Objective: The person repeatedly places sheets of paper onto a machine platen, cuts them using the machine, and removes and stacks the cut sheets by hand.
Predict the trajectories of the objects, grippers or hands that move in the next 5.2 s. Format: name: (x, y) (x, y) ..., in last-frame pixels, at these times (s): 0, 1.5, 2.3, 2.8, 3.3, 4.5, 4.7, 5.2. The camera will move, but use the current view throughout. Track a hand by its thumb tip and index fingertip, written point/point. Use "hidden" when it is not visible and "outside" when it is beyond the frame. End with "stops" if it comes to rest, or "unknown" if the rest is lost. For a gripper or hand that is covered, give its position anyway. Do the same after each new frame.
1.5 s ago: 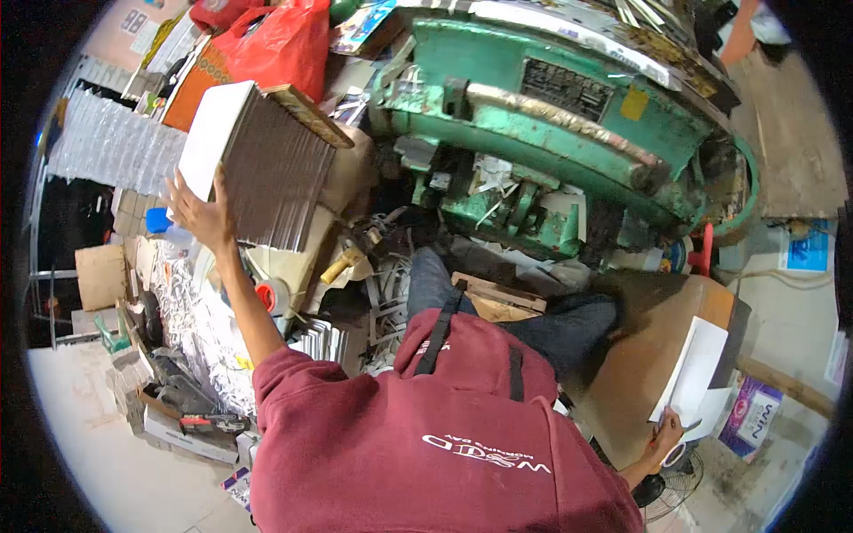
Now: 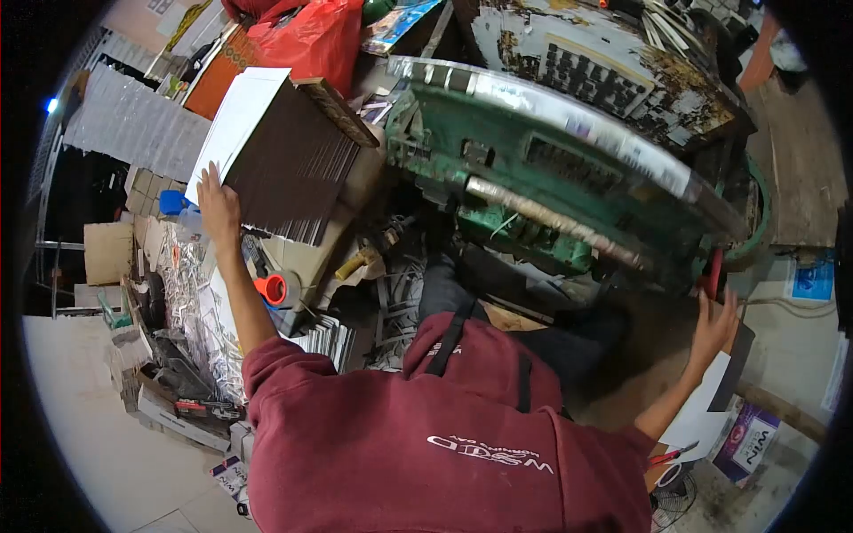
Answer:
white paper sheet: hidden (592, 148) (285, 115) (226, 127) (253, 126) (253, 126) (253, 126) hidden
white paper sheet: (698, 397) (768, 374) (567, 173) hidden hidden (546, 251) (514, 267) (205, 115)
white paper sheet: hidden (697, 389) (697, 389) (697, 389) (704, 389) (655, 270) (563, 191) hidden
left hand: (218, 187)/(207, 162) (531, 97)/(539, 69) (191, 222)/(193, 160) (208, 196)/(198, 162) (238, 173)/(213, 161) (493, 295)/(506, 237) (421, 288)/(456, 257) (202, 193)/(193, 159)
right hand: (706, 295)/(726, 285) (742, 439)/(745, 432) (646, 230)/(687, 206) (663, 403)/(681, 425) (665, 433)/(663, 433) (705, 334)/(703, 326) (626, 236)/(623, 234) (711, 219)/(741, 206)

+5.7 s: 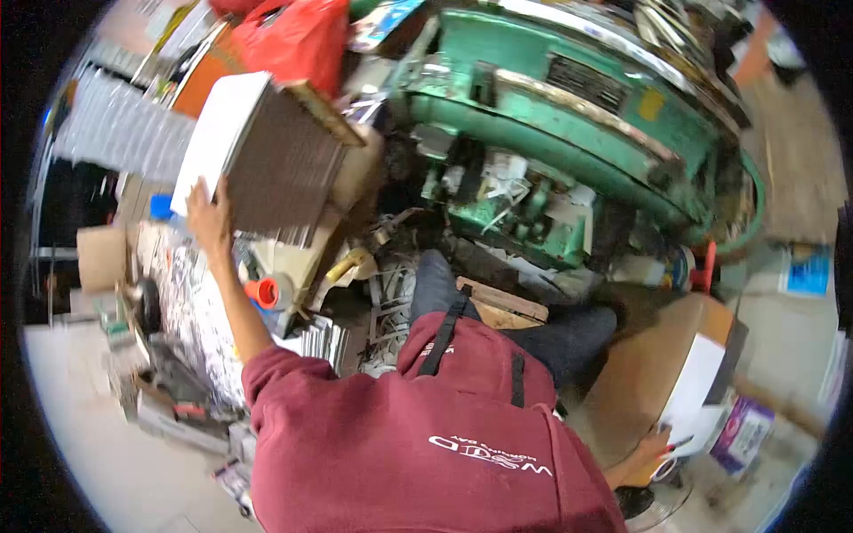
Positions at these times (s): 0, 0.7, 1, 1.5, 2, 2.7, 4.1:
white paper sheet: hidden hidden (598, 159) (509, 282) (185, 132) (218, 141) (218, 141)
white paper sheet: (693, 380) (741, 401) (790, 386) (564, 204) hidden hidden (514, 199)
white paper sheet: (702, 428) (702, 428) (702, 428) (702, 428) (702, 428) (691, 430) (722, 396)
left hand: (220, 182)/(195, 181) (331, 110)/(320, 76) (521, 117)/(531, 86) (422, 303)/(450, 271) (170, 196)/(163, 162) (295, 204)/(268, 183) (368, 239)/(327, 219)
right hand: (657, 420)/(669, 421) (693, 446)/(692, 444) (749, 449)/(751, 441) (632, 257)/(622, 255) (704, 229)/(733, 211) (669, 418)/(674, 429) (718, 394)/(722, 391)

